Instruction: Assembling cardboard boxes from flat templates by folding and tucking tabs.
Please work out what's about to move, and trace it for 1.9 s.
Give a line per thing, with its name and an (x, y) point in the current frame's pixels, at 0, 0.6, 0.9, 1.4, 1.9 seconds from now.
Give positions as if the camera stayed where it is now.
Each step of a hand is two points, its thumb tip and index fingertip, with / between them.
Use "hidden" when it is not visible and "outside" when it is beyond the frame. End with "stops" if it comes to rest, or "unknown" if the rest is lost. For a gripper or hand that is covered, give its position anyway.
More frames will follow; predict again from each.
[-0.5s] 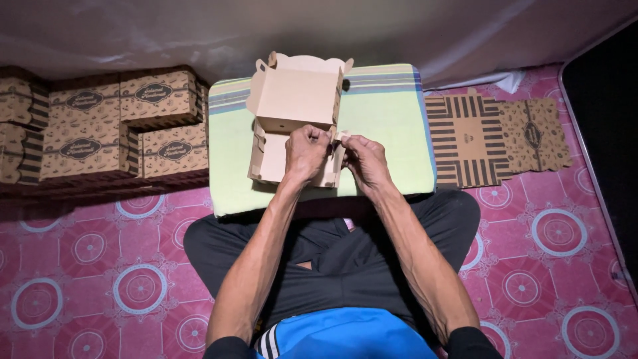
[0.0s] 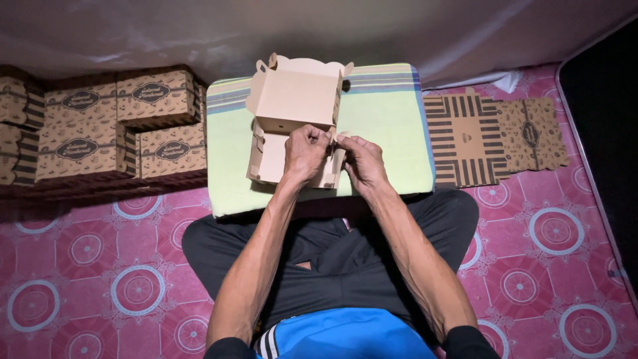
left hand: (327, 137)/(327, 143) (327, 136)/(329, 142) (319, 131)/(326, 134) (322, 134)/(326, 141) (310, 139)/(311, 145)

